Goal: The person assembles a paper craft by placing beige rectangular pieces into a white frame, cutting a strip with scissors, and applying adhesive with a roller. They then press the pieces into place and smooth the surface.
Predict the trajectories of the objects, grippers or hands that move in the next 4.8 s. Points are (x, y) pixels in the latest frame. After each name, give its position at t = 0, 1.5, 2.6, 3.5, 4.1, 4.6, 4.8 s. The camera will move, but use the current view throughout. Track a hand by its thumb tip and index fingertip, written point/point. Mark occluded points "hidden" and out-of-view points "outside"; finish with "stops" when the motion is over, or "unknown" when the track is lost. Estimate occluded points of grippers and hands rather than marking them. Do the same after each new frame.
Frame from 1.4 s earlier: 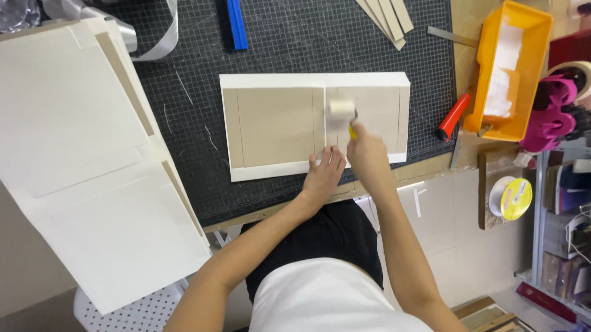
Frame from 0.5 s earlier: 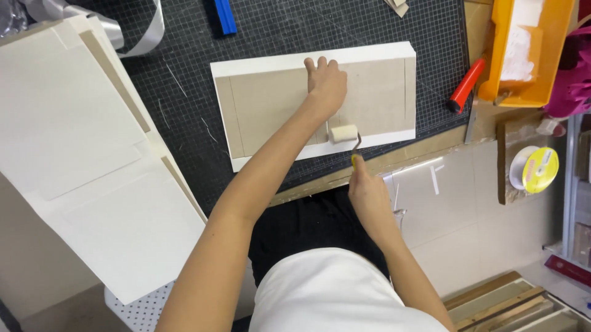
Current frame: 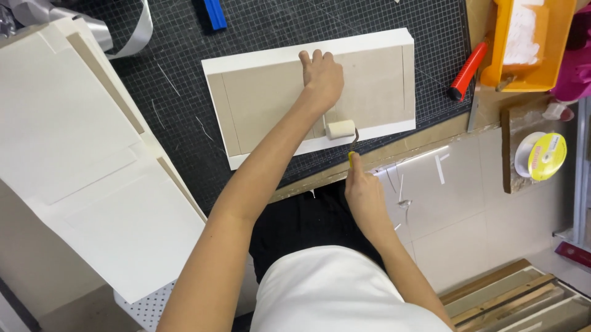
glue roller with yellow handle: (353, 145) (361, 94) (343, 82) (356, 134) (422, 109) (380, 113) (429, 105)
left hand: (326, 80)/(332, 81) (330, 147)/(333, 132) (320, 151)/(329, 138) (337, 90)/(337, 90) (333, 90)/(339, 92) (333, 90)/(339, 87) (329, 94)/(333, 87)
right hand: (351, 167)/(351, 150) (364, 116)/(361, 104) (346, 109)/(343, 92) (359, 161)/(357, 144) (440, 119)/(421, 113) (416, 121)/(395, 117) (450, 116)/(429, 113)

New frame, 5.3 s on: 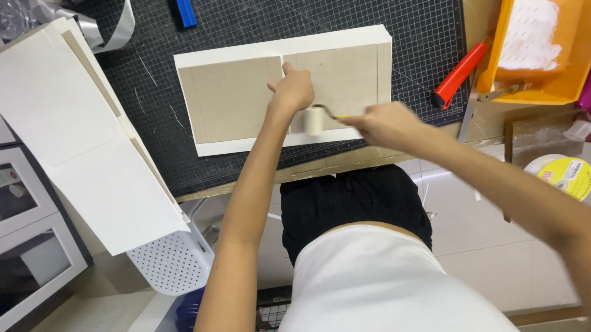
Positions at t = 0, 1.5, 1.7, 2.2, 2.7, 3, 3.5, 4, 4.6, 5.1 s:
glue roller with yellow handle: (333, 117) (399, 133) (387, 109) (378, 68) (354, 85) (337, 66) (323, 112) (350, 132) (535, 78) (535, 78)
left hand: (303, 94)/(305, 86) (307, 90)/(304, 80) (303, 92)/(303, 77) (305, 102)/(306, 102) (302, 101)/(305, 97) (293, 100)/(297, 77) (283, 102)/(282, 74) (281, 101)/(281, 79) (333, 113)/(346, 99) (345, 110)/(355, 97)
right hand: (359, 124)/(344, 121) (395, 160)/(394, 143) (379, 132)/(382, 118) (374, 101)/(376, 88) (346, 110)/(347, 95) (330, 97)/(331, 80) (316, 133)/(317, 115) (359, 148)/(361, 136) (404, 82)/(401, 70) (388, 78)/(387, 75)

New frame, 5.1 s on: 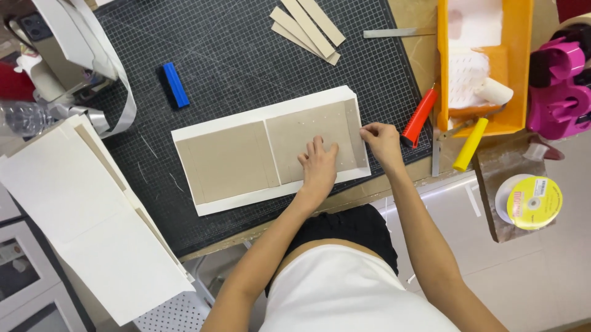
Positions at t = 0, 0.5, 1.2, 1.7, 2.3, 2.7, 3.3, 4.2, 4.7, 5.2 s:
narrow beige cardboard strip: (356, 133) (372, 145) (364, 170) (352, 167) (358, 130) stops
left hand: (327, 163)/(334, 152) (361, 170)/(370, 164) (337, 176)/(339, 166) (332, 157)/(338, 150) (336, 143)/(344, 112) (337, 145)/(348, 111) (337, 147)/(348, 112) (339, 144)/(348, 111) (283, 109)/(298, 108) (298, 112)/(297, 117)
right hand: (360, 132)/(359, 129) (372, 148)/(367, 146) (377, 179)/(370, 170) (362, 174)/(357, 159) (355, 148)/(364, 130) (352, 145)/(361, 128) (359, 157)/(362, 132) (364, 163)/(360, 134) (320, 192)/(323, 177) (306, 191)/(313, 179)

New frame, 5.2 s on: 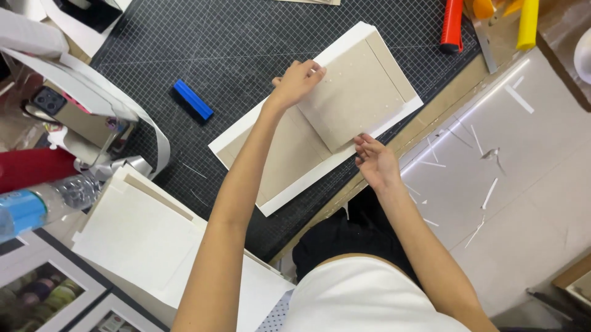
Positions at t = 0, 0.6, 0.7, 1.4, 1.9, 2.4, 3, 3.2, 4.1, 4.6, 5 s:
square beige cardboard panel: (351, 96) (370, 86) (378, 81) (363, 91) (363, 92) (363, 94) (362, 94) (357, 96) stops
left hand: (324, 69)/(322, 77) (309, 43)/(330, 40) (311, 34)/(337, 26) (354, 51)/(359, 41) (352, 58)/(363, 46) (349, 63)/(361, 51) (354, 78)/(363, 50) (352, 77)/(363, 52) (347, 80)/(360, 51) (354, 80)/(361, 51) (363, 75)/(357, 49)
right hand: (362, 148)/(362, 135) (391, 135)/(397, 122) (405, 124)/(403, 123) (395, 116)/(385, 121) (391, 118)/(383, 123) (392, 117)/(384, 121) (392, 112)/(385, 118) (386, 68)/(392, 59) (364, 59)/(373, 47) (366, 59)/(375, 47) (364, 69)/(374, 47)

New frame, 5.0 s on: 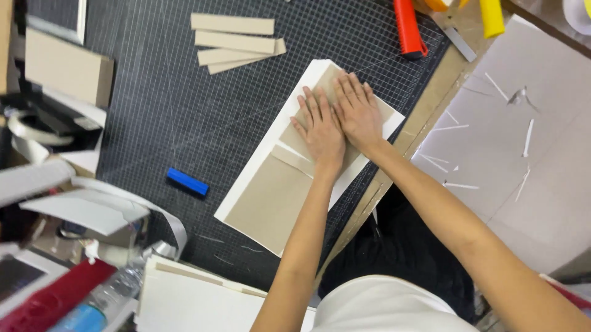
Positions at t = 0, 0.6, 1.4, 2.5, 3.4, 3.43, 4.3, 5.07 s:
left hand: (332, 112)/(317, 91) (308, 131)/(292, 118) (305, 206)/(296, 199) (320, 190)/(302, 193) (318, 173)/(302, 175) (318, 173)/(302, 175) (322, 177)/(304, 172) (331, 179)/(312, 170)
right hand: (331, 105)/(334, 82) (324, 118)/(331, 87) (304, 174)/(303, 160) (307, 178)/(309, 173) (293, 157)/(279, 155) (294, 157)/(280, 155) (295, 160)/(281, 150) (297, 166)/(280, 151)

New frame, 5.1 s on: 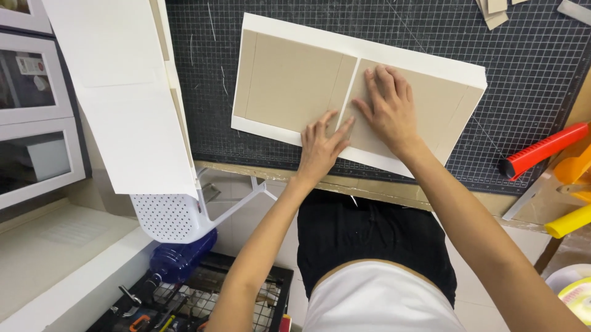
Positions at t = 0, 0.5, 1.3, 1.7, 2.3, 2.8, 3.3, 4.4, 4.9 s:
white paper cover sheet with beige board: (351, 94) (351, 94) (351, 94) (351, 94) (351, 94) (351, 94) (351, 94) (345, 122) (336, 143)
square beige cardboard panel: (412, 113) (412, 113) (412, 113) (412, 113) (412, 113) (412, 113) (412, 113) (395, 151) hidden
narrow beige cardboard strip: (459, 124) (459, 124) (459, 124) (459, 124) (459, 124) (459, 124) (459, 124) (442, 173) hidden
narrow beige cardboard strip: (355, 101) (356, 101) (357, 102) (355, 102) (355, 102) (350, 103) (350, 103) (352, 126) hidden
left hand: (348, 141)/(353, 118) (349, 141)/(346, 119) (354, 147)/(340, 141) (351, 146)/(341, 140) (350, 147)/(337, 141) (388, 105)/(380, 71) (396, 107)/(391, 70) (293, 184)/(291, 142) (247, 100)/(276, 70)
right hand: (353, 99)/(366, 72) (353, 100)/(369, 72) (354, 98)/(371, 71) (353, 97)/(370, 71) (361, 94)/(371, 71) (401, 109)/(451, 89) (399, 107)/(444, 84) (391, 209)/(380, 193) (472, 135)/(465, 121)

